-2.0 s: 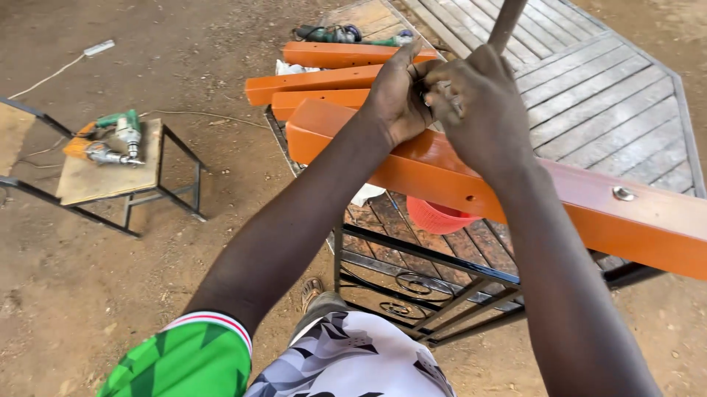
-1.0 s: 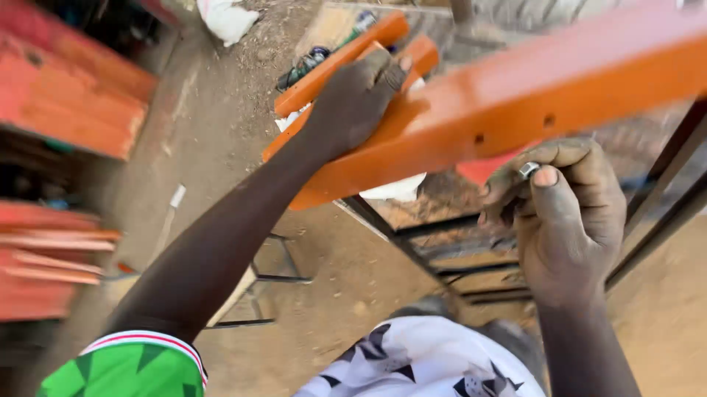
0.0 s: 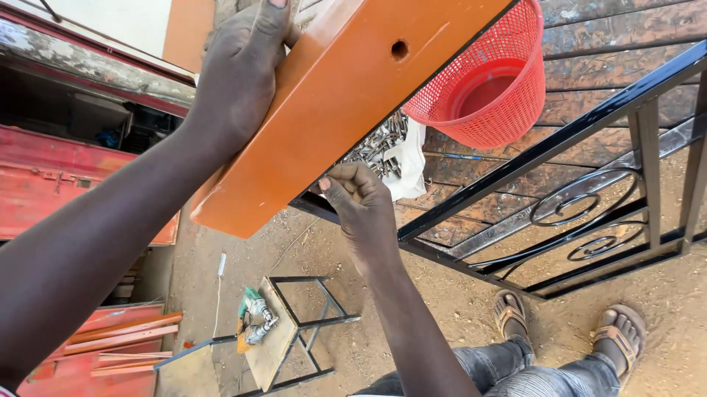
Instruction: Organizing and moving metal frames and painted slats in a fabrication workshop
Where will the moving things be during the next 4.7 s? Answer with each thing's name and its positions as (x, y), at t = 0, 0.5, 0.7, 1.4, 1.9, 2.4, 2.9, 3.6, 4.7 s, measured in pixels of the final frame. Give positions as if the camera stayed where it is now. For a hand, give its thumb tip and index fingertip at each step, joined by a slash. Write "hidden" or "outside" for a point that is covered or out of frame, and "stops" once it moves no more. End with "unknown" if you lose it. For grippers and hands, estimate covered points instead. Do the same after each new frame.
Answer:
long orange painted slat: (370, 50) (356, 53) (367, 53) (376, 50) (381, 40) (389, 42) (394, 38) (397, 34) (397, 25)
black metal frame with scrollwork: (563, 193) (549, 200) (559, 204) (544, 204) (561, 204) (560, 202) (557, 201) (552, 202) (551, 200)
left hand: outside/(288, 67) (273, 26)/(255, 53) (282, 20)/(252, 60) (278, 9)/(275, 29) (288, 6)/(249, 51) (291, 8)/(250, 49) (298, 13)/(271, 47) (292, 3)/(252, 43) (290, 5)/(254, 51)
right hand: (320, 184)/(321, 178) (319, 182)/(318, 185) (336, 162)/(332, 176) (363, 200)/(367, 182) (332, 168)/(329, 168) (319, 178)/(317, 170) (315, 185)/(325, 167) (317, 182)/(322, 175) (318, 191)/(303, 186)

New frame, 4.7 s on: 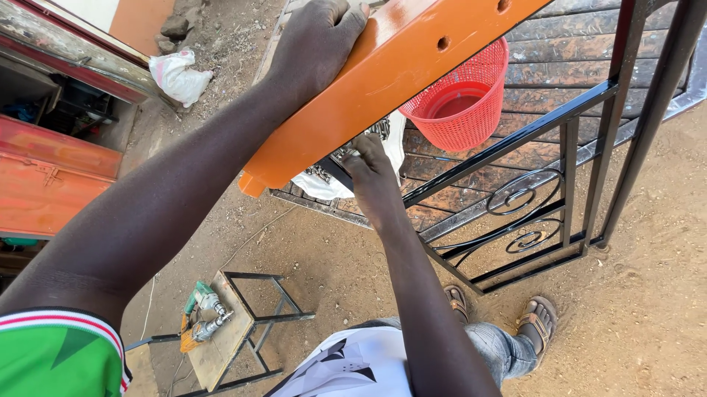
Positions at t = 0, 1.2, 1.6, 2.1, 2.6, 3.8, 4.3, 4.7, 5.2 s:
long orange painted slat: (425, 39) (446, 31) (451, 28) (452, 28) (464, 12) (464, 12) (437, 9) outside (447, 15)
black metal frame with scrollwork: (514, 185) (519, 174) (521, 168) (518, 168) (490, 190) (490, 190) (533, 156) (542, 154) (542, 160)
left hand: (361, 7)/(327, 35) (367, 1)/(333, 33) outside/(333, 33) outside/(332, 31) outside outside outside outside outside
right hand: (350, 156)/(337, 151) (345, 148)/(338, 143) (341, 144)/(336, 127) (347, 129)/(331, 122) (355, 150)/(365, 168) (610, 8)/(604, 14) outside outside outside

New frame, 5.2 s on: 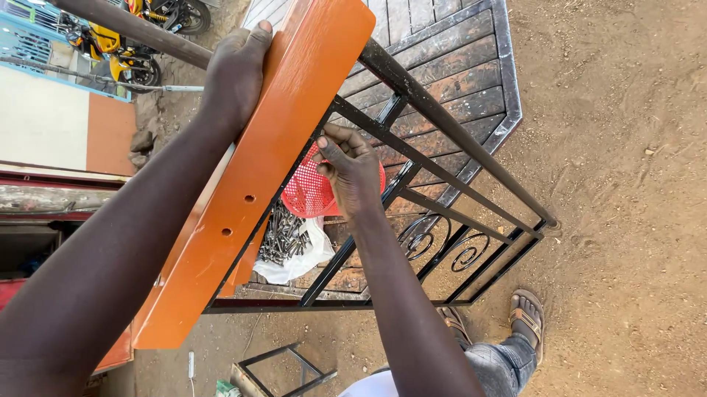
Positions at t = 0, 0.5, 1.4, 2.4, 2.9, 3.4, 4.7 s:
long orange painted slat: (252, 176) (252, 177) (254, 176) (257, 172) (258, 172) (259, 172) (245, 205)
black metal frame with scrollwork: (400, 223) (402, 225) (401, 222) (405, 221) (400, 223) (405, 224) (371, 249)
left hand: (264, 22)/(258, 57) (266, 25)/(260, 60) (265, 28)/(258, 68) (266, 23)/(293, 53) (266, 11)/(291, 51) (263, 18)/(275, 75) (290, 81)/(261, 69)
right hand: (319, 143)/(325, 128) (324, 135)/(321, 138) (325, 128)/(320, 153) (326, 126)/(318, 148) (323, 127)/(319, 147) (323, 131)/(313, 142) (461, 243)/(462, 252)

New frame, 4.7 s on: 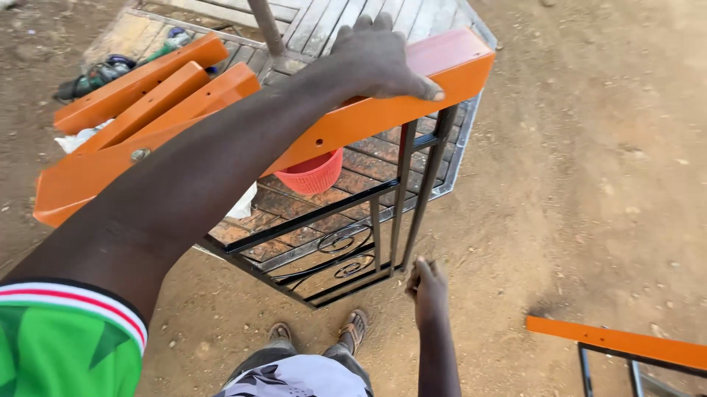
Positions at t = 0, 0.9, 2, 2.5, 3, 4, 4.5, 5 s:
long orange painted slat: (287, 138) outside (100, 316) (201, 295) (215, 279) (183, 295) (177, 257) (177, 257)
black metal frame with scrollwork: (337, 232) (134, 301) (261, 315) (343, 298) (351, 285) (291, 294) (265, 283) (265, 283)
left hand: (447, 94)/(398, 53) outside (84, 379)/(107, 392) outside (196, 376)/(198, 392) (194, 332)/(184, 352) (172, 295)/(173, 311) (172, 192)/(175, 194)
right hand: (420, 259)/(419, 265) (214, 292)/(224, 285) (235, 325)/(244, 311) (316, 308)/(316, 302) (324, 289)/(327, 285) (255, 228)/(265, 221) (251, 221)/(262, 228) (254, 230)/(269, 219)

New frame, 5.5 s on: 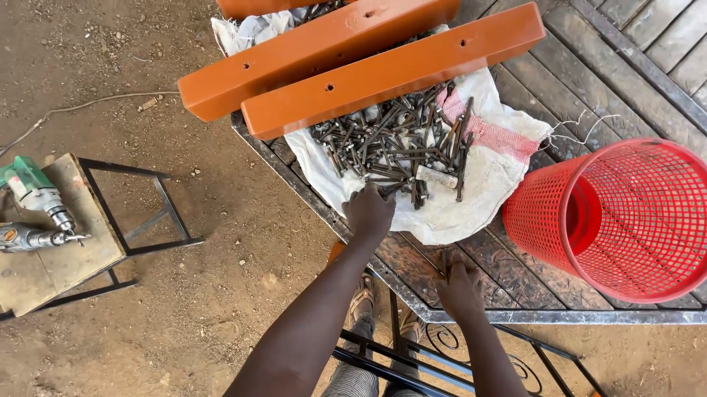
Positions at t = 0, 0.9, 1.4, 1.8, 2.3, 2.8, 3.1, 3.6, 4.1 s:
long steel bolt: (445, 264) (445, 264) (444, 265) (444, 266) hidden hidden hidden (401, 224) (394, 235)
long steel bolt: hidden hidden hidden hidden (455, 141) (457, 141) (454, 169) (408, 228) (407, 238)
left hand: (391, 195)/(381, 197) (390, 204)/(380, 198) (389, 199)/(382, 194) (391, 196)/(386, 200) (387, 209)/(385, 209) (386, 208)/(387, 208) (383, 201)/(387, 200) (386, 216)/(390, 218) (380, 223)/(384, 224)
right hand: (439, 283)/(452, 271) (443, 286)/(451, 274) (442, 284)/(451, 274) (441, 286)/(450, 273) (431, 201)/(431, 186) (461, 137)/(465, 131) (449, 185)/(456, 184) (408, 242)/(412, 244) (404, 252)/(403, 256)

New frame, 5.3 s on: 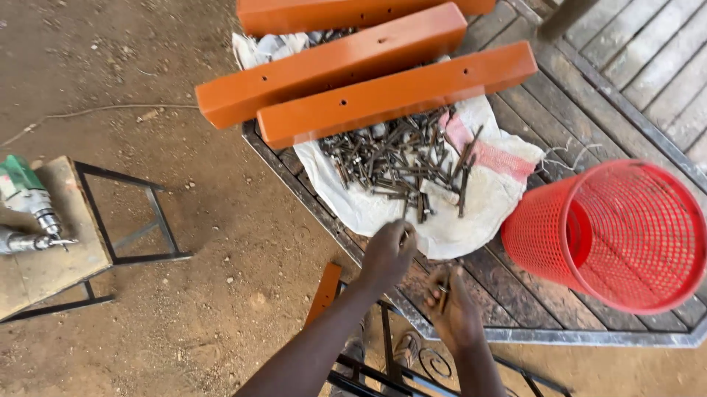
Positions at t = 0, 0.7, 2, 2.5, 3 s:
orange painted slat with holes: (398, 95) (398, 95) (398, 95) (392, 96) (395, 198)
long steel bolt: (443, 296) hidden (409, 308) hidden hidden
long steel bolt: (446, 289) hidden (436, 324) hidden hidden
left hand: (413, 231)/(413, 233) (377, 177)/(388, 168) (359, 259)/(362, 262) (345, 130)/(322, 92) (341, 284)/(323, 256)
right hand: (456, 270)/(432, 282) (443, 298)/(450, 284) (421, 310)/(414, 311) unknown

